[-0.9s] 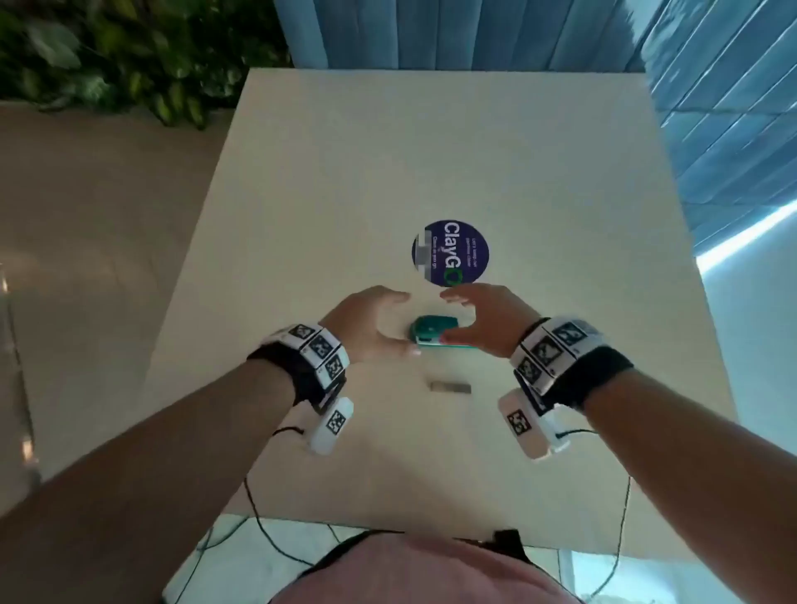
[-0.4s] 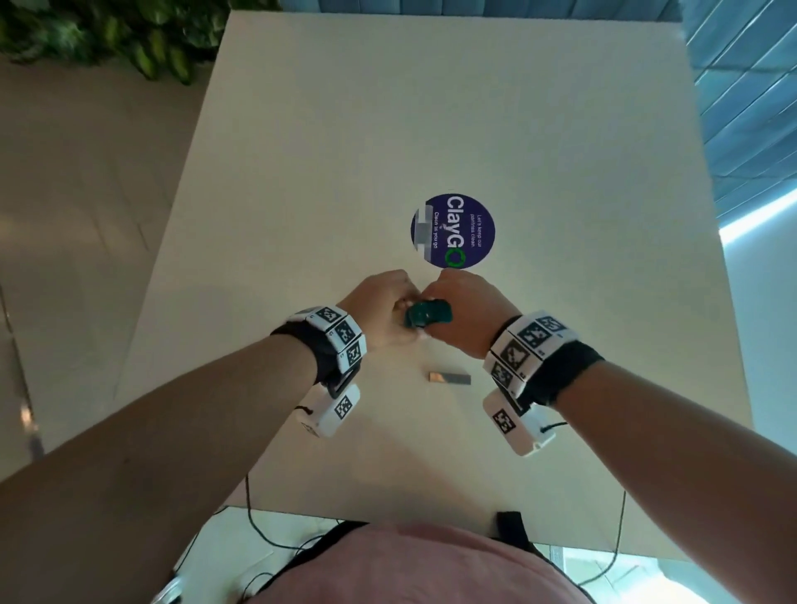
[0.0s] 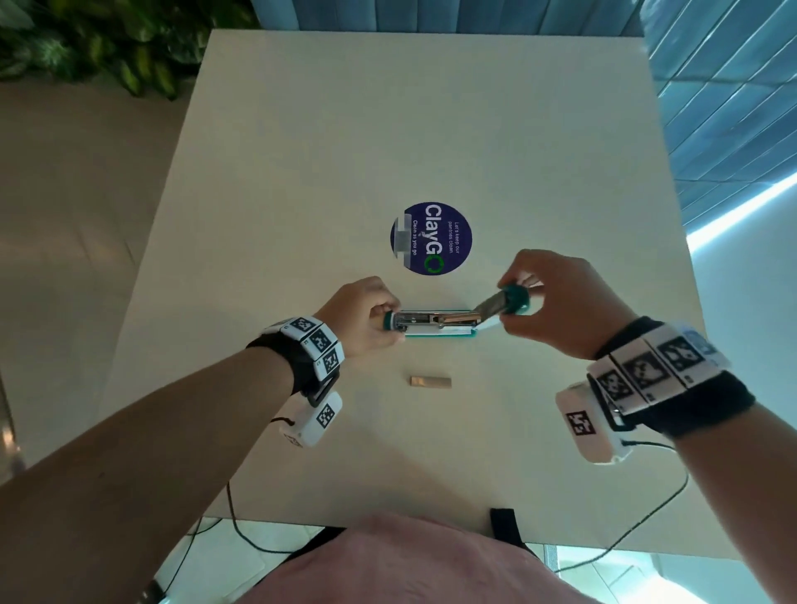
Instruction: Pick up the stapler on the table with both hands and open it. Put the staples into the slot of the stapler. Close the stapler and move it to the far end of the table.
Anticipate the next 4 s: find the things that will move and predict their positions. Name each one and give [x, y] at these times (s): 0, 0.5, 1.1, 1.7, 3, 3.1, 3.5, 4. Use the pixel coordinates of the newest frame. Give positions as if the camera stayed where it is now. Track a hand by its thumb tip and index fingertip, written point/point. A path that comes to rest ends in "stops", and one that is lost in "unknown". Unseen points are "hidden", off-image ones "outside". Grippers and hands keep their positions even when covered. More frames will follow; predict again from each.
teal stapler: [443, 321] [452, 323] [453, 322] [457, 322] [455, 322] [456, 322] [404, 318] [397, 318]
strip of metal staples: [431, 381] [431, 381] [433, 382] [405, 317] hidden hidden hidden hidden
left hand: [403, 340]/[400, 317] [391, 338]/[394, 312] [437, 393]/[442, 373] [412, 324]/[415, 322] [386, 337]/[389, 311] stops
right hand: [506, 321]/[504, 298] [516, 334]/[511, 318] [515, 336]/[512, 316] [515, 335]/[513, 315] [525, 338]/[525, 318] [528, 334]/[529, 314] [416, 325]/[407, 297] [407, 325]/[403, 302]

